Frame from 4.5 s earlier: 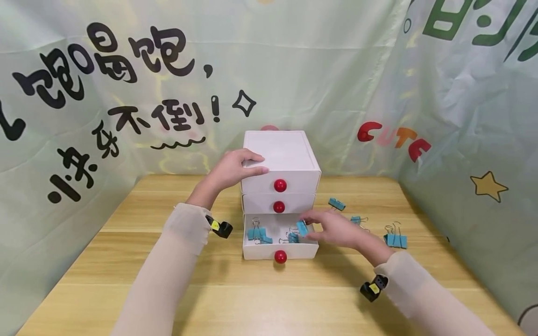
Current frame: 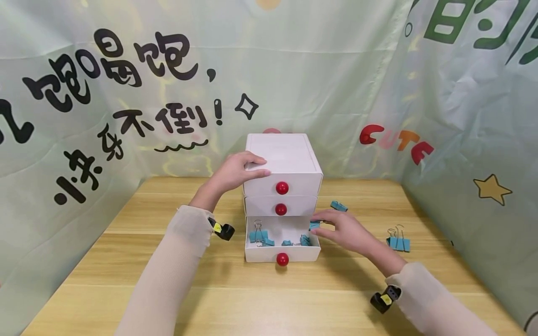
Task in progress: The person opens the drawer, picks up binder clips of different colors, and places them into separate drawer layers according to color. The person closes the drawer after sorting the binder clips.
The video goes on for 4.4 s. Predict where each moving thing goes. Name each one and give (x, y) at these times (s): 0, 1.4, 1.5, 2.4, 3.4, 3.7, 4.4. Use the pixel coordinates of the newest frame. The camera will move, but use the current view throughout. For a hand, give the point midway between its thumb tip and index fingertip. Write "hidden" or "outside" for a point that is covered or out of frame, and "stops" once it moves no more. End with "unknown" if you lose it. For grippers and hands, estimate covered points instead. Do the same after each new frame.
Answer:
teal binder clip: (315, 225) (291, 233) stops
right hand: (315, 227) (292, 232) (294, 231) (323, 220) (347, 208) (349, 207) (342, 206)

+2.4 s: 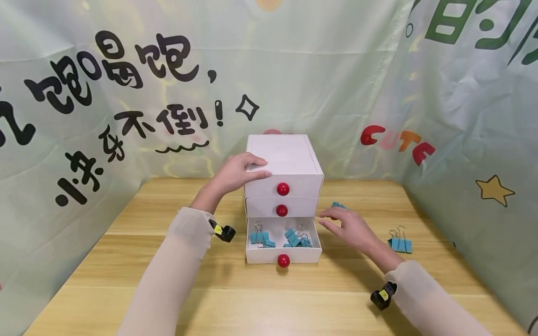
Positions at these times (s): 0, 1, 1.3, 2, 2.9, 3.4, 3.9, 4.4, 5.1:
teal binder clip: (339, 205) (339, 205) (339, 205) (339, 207) (335, 215) (333, 215) (332, 219) (325, 220) (297, 229)
right hand: (325, 221) (348, 209) (350, 208) (343, 207) (337, 216) (337, 216) (336, 221) (328, 222) (300, 231)

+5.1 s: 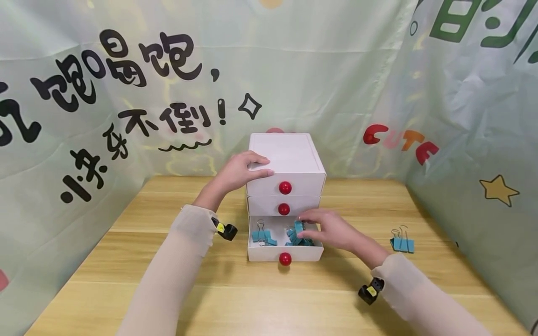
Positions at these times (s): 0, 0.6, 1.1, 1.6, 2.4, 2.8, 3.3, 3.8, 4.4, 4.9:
teal binder clip: (299, 228) (286, 230) (281, 232) stops
large teal binder clip: (403, 245) (403, 245) (403, 245) (403, 245) (403, 245) (403, 245) (403, 245) (398, 241) (395, 239) (382, 238)
right hand: (302, 230) (289, 234) (298, 231) (319, 227) (355, 229) (371, 229) (393, 230) (404, 237) (400, 240) (387, 239)

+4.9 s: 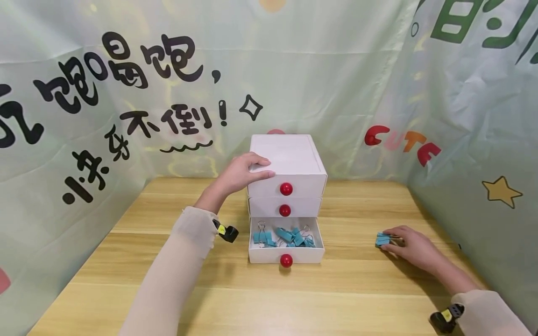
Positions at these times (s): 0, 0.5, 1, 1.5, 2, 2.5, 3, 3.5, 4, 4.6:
large teal binder clip: (383, 240) (370, 235) (348, 229) (321, 228) (302, 232) (288, 234) stops
right hand: (388, 241) (375, 235) (354, 230) (326, 230) (306, 232) (292, 237) (295, 231) (301, 239) (300, 258) (294, 265)

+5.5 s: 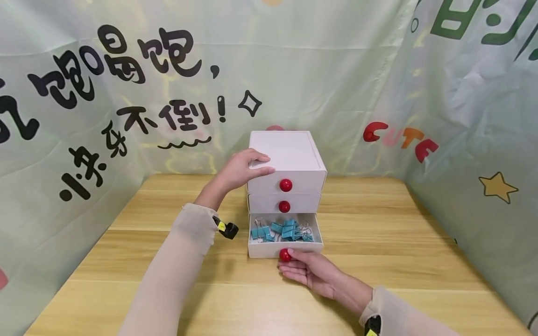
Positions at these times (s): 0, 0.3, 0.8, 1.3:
white drawer with red knob: (285, 243) (283, 239) (283, 232) (282, 228)
right hand: (291, 254) (289, 249) (288, 238) (287, 232)

